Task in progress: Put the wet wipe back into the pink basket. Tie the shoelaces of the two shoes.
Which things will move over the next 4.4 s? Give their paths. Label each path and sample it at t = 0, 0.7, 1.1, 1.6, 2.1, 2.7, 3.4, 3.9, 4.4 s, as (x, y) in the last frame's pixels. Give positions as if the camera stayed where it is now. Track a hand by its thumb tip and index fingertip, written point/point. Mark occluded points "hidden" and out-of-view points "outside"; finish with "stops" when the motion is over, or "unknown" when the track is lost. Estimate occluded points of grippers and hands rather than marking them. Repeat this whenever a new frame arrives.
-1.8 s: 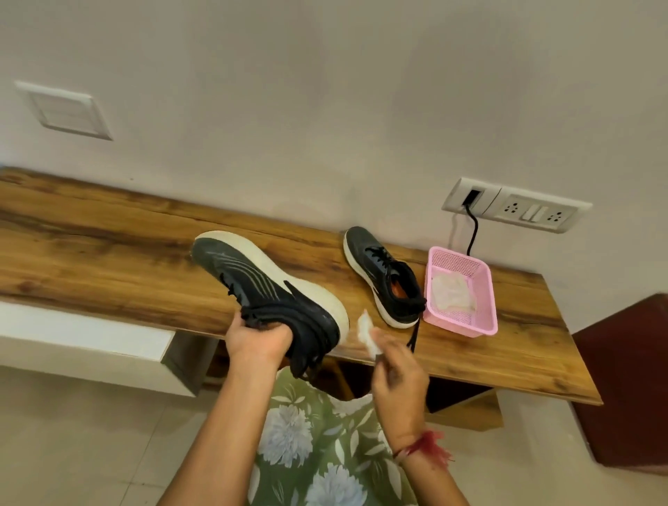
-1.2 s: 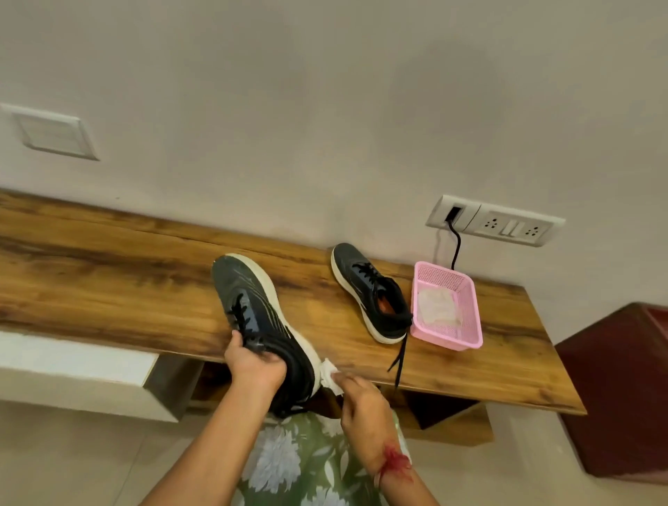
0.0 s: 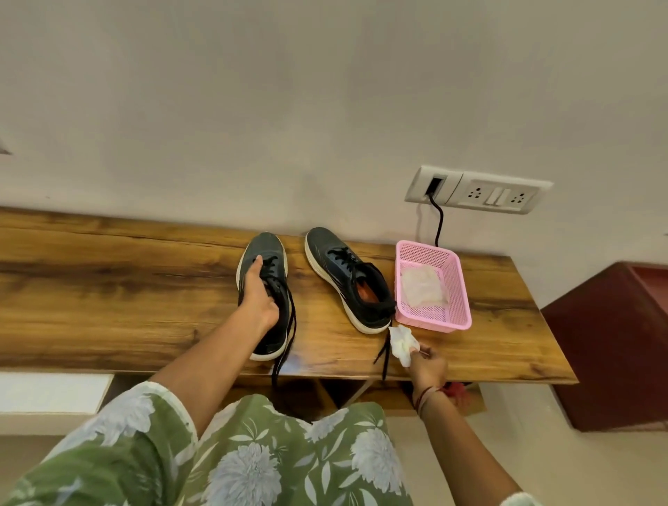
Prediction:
grey and black sneaker: (350, 280) (350, 280) (345, 276) (334, 295) (318, 312) (317, 314) stops
crumpled white wet wipe: (403, 343) (415, 342) stops
left hand: (266, 254)/(283, 270) (290, 277)/(280, 286) (286, 335)/(268, 295) (239, 337)/(256, 317) (246, 357)/(253, 323) (276, 333)/(274, 296) (324, 302)/(325, 293) (328, 301)/(330, 292) (337, 299)/(328, 306)
right hand: (412, 351)/(411, 348) (432, 338)/(439, 332) (349, 320)/(364, 283) (335, 328)/(328, 313) (314, 352)/(307, 339) (301, 344)/(305, 335) (339, 306)/(355, 288) (349, 277)/(344, 260) (355, 230)/(344, 210)

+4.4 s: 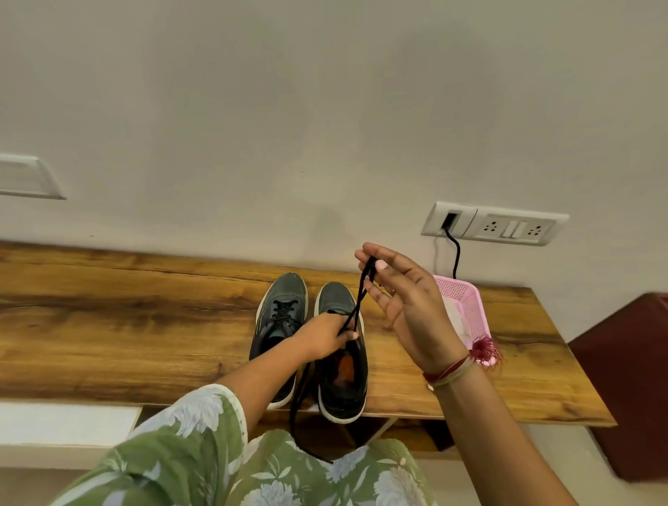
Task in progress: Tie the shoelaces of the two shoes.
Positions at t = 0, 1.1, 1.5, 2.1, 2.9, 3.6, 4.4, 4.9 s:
grey and black sneaker: (340, 352) (339, 361) (339, 364) (339, 373) (341, 376) (343, 378) (341, 373) (340, 372)
left hand: (358, 332)/(349, 338) (379, 227)/(386, 247) (382, 212)/(389, 233) (382, 193)/(385, 215) (397, 198)/(393, 215) (391, 174)/(392, 217) (354, 245)/(376, 244) (342, 223)/(344, 227)
right hand: (378, 268)/(366, 249) (342, 348)/(343, 310) (334, 316)/(330, 316) (367, 227)/(354, 227) (396, 215)/(396, 214) (380, 225)/(377, 237) (380, 251)/(371, 243) (379, 232)/(381, 229)

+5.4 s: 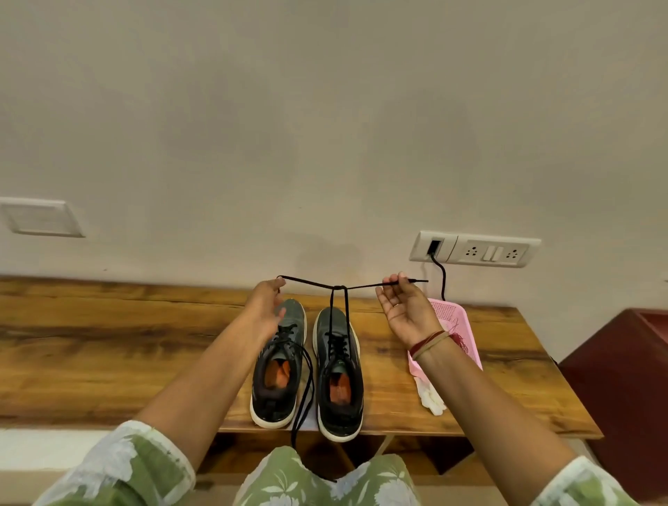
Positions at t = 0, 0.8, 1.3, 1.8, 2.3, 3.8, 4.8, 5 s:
left hand: (283, 283)/(289, 280) (316, 314)/(315, 310) (274, 334)/(271, 329) (308, 340)/(314, 323) (318, 351)/(326, 347) (335, 344)/(336, 339) (343, 351)/(334, 345) (337, 353)/(330, 343)
right hand: (396, 273)/(397, 275) (378, 315)/(374, 314) (408, 338)/(408, 338) (383, 354)/(385, 336) (361, 354)/(362, 356) (345, 345)/(345, 335) (345, 338)/(339, 342) (344, 344)/(340, 347)

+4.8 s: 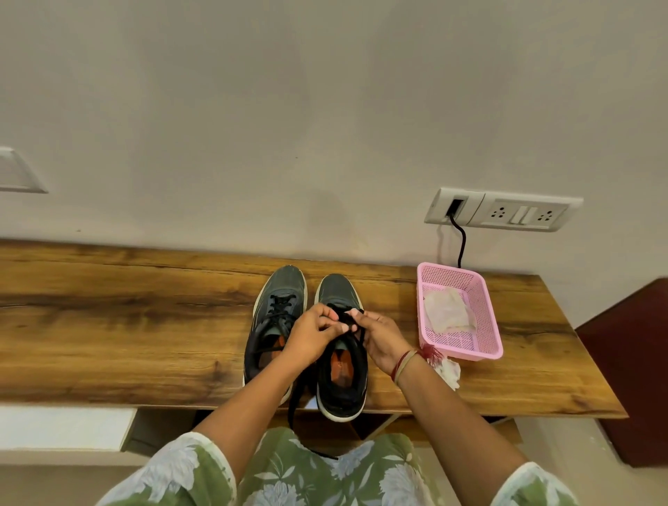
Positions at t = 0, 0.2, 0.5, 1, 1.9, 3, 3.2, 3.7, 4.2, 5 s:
grey and black sneaker: (341, 348) (339, 350) (338, 350) (338, 353) (338, 351) (338, 345) (341, 346) (340, 349) (342, 345) (367, 335)
left hand: (347, 326)/(337, 319) (340, 327)/(333, 316) (338, 327)/(331, 317) (334, 327)/(348, 319) (321, 321)/(325, 318) (327, 342)/(325, 311) (325, 345)/(324, 309) (334, 345)/(335, 297) (334, 332)/(340, 315) (357, 357)/(354, 320)
right hand: (349, 312)/(342, 316) (348, 319)/(344, 322) (348, 327)/(345, 321) (346, 326)/(349, 326) (357, 333)/(359, 331) (357, 345)/(362, 346) (371, 351)/(373, 347) (340, 362)/(344, 346) (358, 398)/(345, 374) (373, 374)/(363, 353)

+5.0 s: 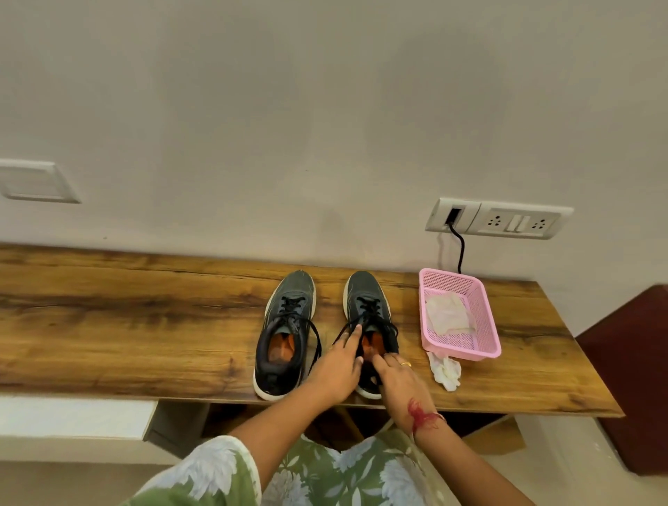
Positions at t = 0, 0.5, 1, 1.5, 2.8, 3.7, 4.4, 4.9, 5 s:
grey and black sneaker: (285, 335) (285, 335) (287, 336) (288, 336) (294, 346) (290, 348) (292, 352) stops
left hand: (362, 355)/(359, 320) (372, 359)/(366, 323) (289, 351)/(276, 319) (302, 375)/(276, 327) (292, 349)/(288, 316) (285, 334)/(289, 321) (293, 347)/(310, 310) (307, 311)/(318, 285) (309, 309)/(320, 287)
right hand: (377, 371)/(367, 351) (385, 373)/(375, 344) (365, 380)/(373, 351) (365, 361)/(374, 323) (304, 333)/(305, 327) (324, 310)/(318, 306) (325, 305)/(317, 299) (315, 300)/(311, 295) (318, 292)/(313, 287)

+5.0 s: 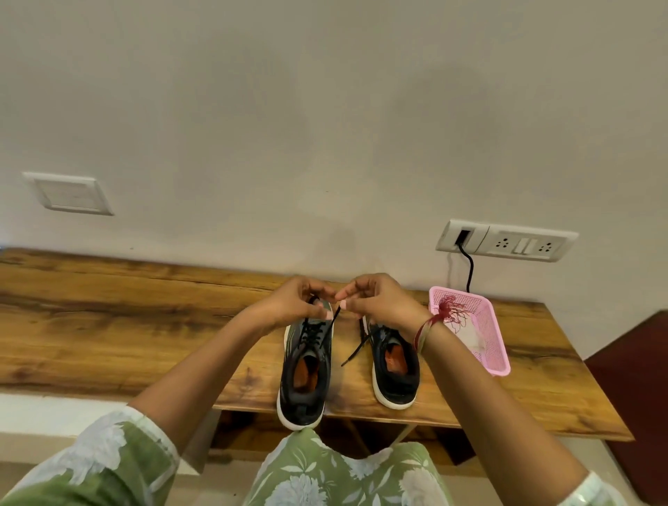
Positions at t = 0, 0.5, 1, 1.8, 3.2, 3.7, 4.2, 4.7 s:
left hand: (331, 319)/(342, 299) (336, 287)/(340, 282) (326, 254)/(337, 251) (314, 232)/(330, 222) (324, 200)/(328, 192) (339, 214)/(340, 203) (341, 211)/(327, 187) (333, 234)/(335, 223)
right hand: (341, 303)/(336, 298) (368, 245)/(370, 235) (297, 344)/(295, 336) (330, 247)/(326, 243) (340, 210)/(343, 203) (351, 211)/(355, 217) (336, 221)/(329, 217) (350, 222)/(350, 227)

